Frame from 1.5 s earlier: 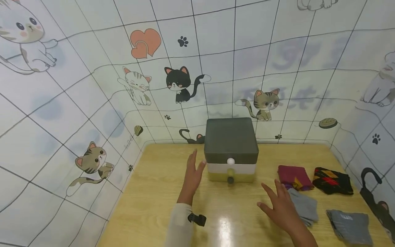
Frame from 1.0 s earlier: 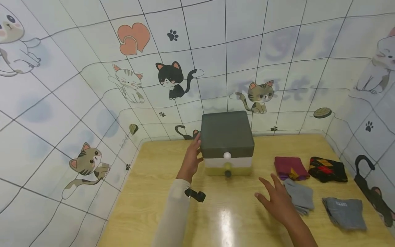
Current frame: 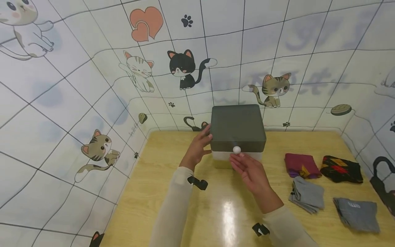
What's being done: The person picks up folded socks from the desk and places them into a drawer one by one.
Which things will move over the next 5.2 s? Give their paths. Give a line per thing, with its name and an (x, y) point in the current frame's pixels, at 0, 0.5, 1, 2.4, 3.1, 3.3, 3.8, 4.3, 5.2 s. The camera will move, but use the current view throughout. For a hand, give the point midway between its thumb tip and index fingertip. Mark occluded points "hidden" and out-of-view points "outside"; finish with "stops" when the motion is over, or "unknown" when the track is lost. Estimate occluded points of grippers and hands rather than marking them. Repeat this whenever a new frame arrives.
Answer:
dark gray drawer with white knob: (238, 146) (238, 146) (238, 160) (237, 175) stops
light gray folded socks: (307, 195) (307, 195) (307, 195) (303, 190) (302, 189) (302, 189) (302, 186) (303, 187) (244, 151)
right hand: (240, 153) (241, 150) (242, 167) (303, 190) (305, 197) (308, 199) (310, 195) (311, 194) (255, 158)

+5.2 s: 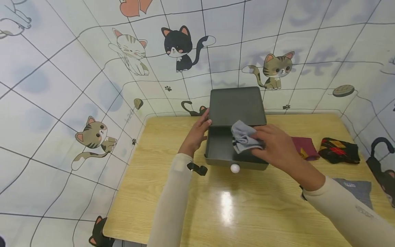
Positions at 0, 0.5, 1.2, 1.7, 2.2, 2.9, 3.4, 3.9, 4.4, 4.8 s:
light gray folded socks: (245, 137) (219, 140) (216, 142) (221, 142) stops
maroon folded socks: (305, 148) (305, 148) (305, 148) (305, 148) (305, 148) (296, 144) (293, 145) (292, 144) (273, 128) (248, 143)
right hand: (256, 144) (228, 144) (225, 146) (233, 146) (300, 126) (297, 151) (298, 152) (302, 154) (282, 134) (259, 146)

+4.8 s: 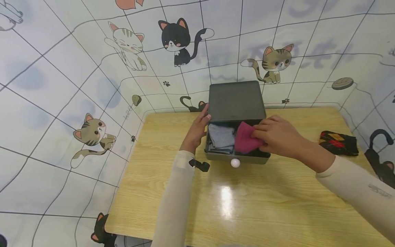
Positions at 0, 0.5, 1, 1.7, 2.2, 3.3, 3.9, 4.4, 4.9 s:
dark gray drawer with white knob: (236, 156) (236, 156) (236, 156) (236, 156) (236, 156) (237, 155) (237, 155) (237, 148) (237, 133)
right hand: (259, 140) (254, 141) (252, 144) (253, 143) (242, 167) (240, 164) (239, 162) (240, 154) (239, 139)

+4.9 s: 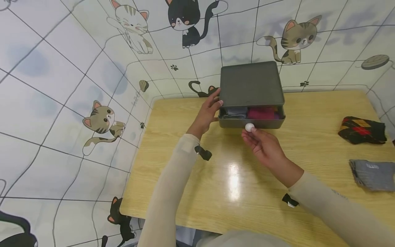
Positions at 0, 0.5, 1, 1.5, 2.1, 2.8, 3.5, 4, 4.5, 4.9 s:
dark gray drawer with white knob: (251, 122) (251, 111) stops
white drawer with yellow-green knob: hidden (248, 122) (248, 122) (250, 121) (251, 130) (253, 151) stops
black argyle folded socks: (362, 130) (362, 130) (362, 130) (362, 130) (362, 130) (362, 130) (362, 130) (364, 128) (350, 127) (337, 126)
right hand: (253, 129) (253, 117) (258, 122) (252, 124) (252, 135) (256, 159) (321, 143) (367, 130) unknown

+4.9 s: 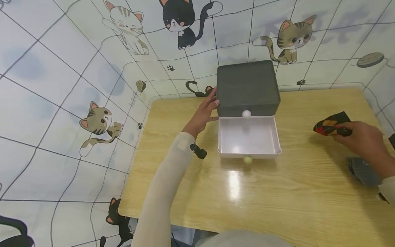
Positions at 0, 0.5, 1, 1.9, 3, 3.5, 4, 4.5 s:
white drawer with yellow-green knob: (249, 150) (249, 150) (249, 150) (249, 150) (249, 150) (249, 155) (247, 145) (247, 127)
black argyle folded socks: (333, 125) (275, 129) (246, 136) (247, 139) (252, 137) stops
right hand: (341, 134) (284, 138) (254, 142) (250, 142) (252, 166) (251, 163) (250, 152) (248, 133)

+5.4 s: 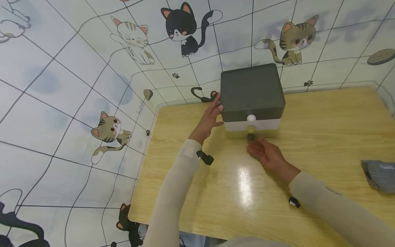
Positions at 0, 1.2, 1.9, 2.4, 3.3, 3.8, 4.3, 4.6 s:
yellow-green drawer with dark knob: (251, 134) (251, 132) (252, 153) (253, 158) stops
gray folded socks with white lettering: (380, 176) (380, 176) (380, 176) (380, 176) (388, 173) (382, 165) (362, 159) (330, 144)
right hand: (260, 139) (254, 134) (257, 160) (260, 169) outside (386, 173) (371, 169) (340, 156)

